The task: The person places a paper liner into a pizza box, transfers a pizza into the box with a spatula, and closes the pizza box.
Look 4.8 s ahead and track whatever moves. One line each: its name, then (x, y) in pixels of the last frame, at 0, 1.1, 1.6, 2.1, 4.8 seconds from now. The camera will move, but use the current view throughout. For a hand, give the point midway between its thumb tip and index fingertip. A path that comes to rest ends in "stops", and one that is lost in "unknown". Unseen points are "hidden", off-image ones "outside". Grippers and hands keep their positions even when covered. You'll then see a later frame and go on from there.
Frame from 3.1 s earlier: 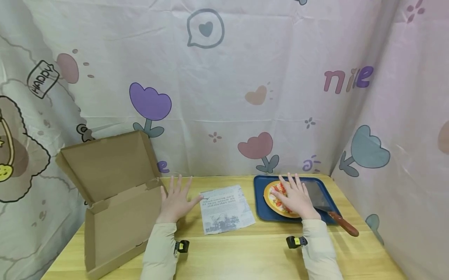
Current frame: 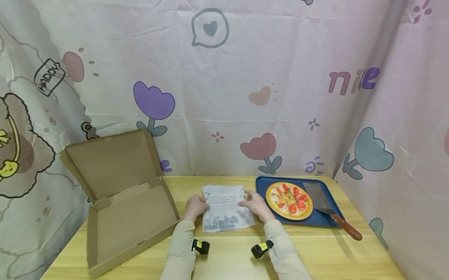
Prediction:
printed white paper liner: (227, 208) (226, 199) (226, 196) (227, 190) (226, 191)
left hand: (201, 209) (203, 200) (200, 196) (192, 189) unknown
right hand: (237, 198) (243, 196) (243, 194) (244, 189) (244, 188)

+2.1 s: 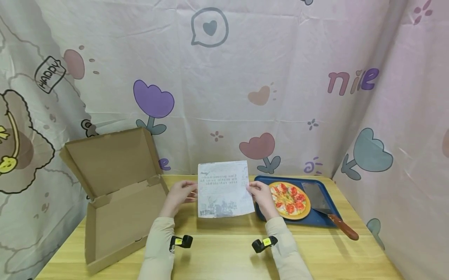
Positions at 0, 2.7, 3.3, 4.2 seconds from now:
printed white paper liner: (224, 189) (224, 190) (216, 191) (178, 186)
cardboard pizza box: (126, 197) hidden (136, 195) (136, 194)
right hand: (242, 188) (242, 187) (235, 186) (196, 179)

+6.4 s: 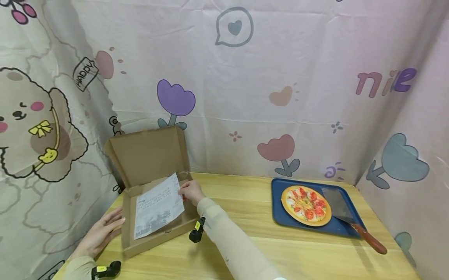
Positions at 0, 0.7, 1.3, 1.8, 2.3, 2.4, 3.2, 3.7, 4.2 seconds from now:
right hand: (172, 195) (172, 196) (176, 197) (178, 196) (178, 195) (178, 194) (184, 195) (187, 199) (200, 197)

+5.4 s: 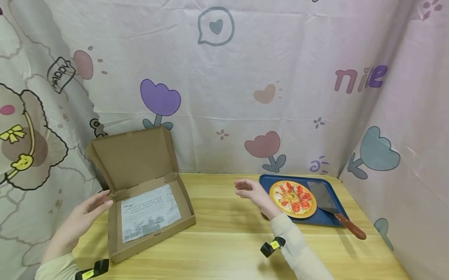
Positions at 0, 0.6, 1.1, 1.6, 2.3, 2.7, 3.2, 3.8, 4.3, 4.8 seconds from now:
left hand: (101, 198) (127, 187) (150, 176) (172, 171) (208, 171) (224, 174) (238, 181) (250, 189) (256, 190) (260, 192)
right hand: (230, 189) (251, 190) (270, 193) (287, 193) (300, 194) (311, 197) (319, 201) (325, 207) (328, 210) (329, 211)

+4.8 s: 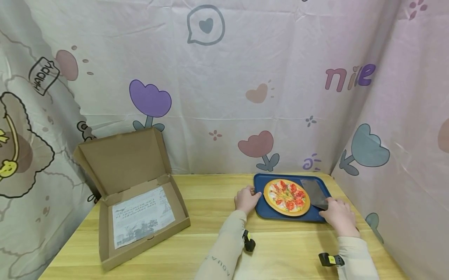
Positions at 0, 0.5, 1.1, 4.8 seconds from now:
metal spatula with wooden handle: (326, 208) (327, 208) (330, 208) (347, 196)
right hand: (322, 208) (330, 212) (335, 217) (357, 197)

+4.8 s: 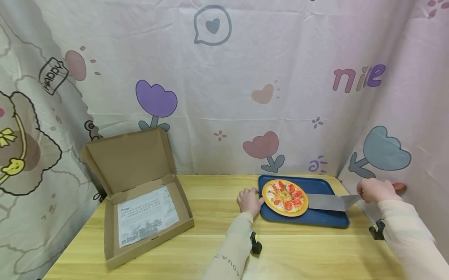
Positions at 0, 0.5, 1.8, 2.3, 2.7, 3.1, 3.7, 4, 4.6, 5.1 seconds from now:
tomato-topped pizza: (285, 198) (285, 197) (284, 196) (284, 195) (283, 194) (283, 194) (286, 194) (289, 194) (295, 188) (299, 185)
metal spatula with wooden handle: (354, 199) (347, 200) (327, 201) (319, 199) (317, 199) (317, 198) (321, 199) (325, 200) (333, 196) (338, 193)
right hand: (365, 200) (358, 203) (334, 205) (324, 203) (321, 202) (321, 203) (324, 204) (328, 205) (335, 202) (340, 199)

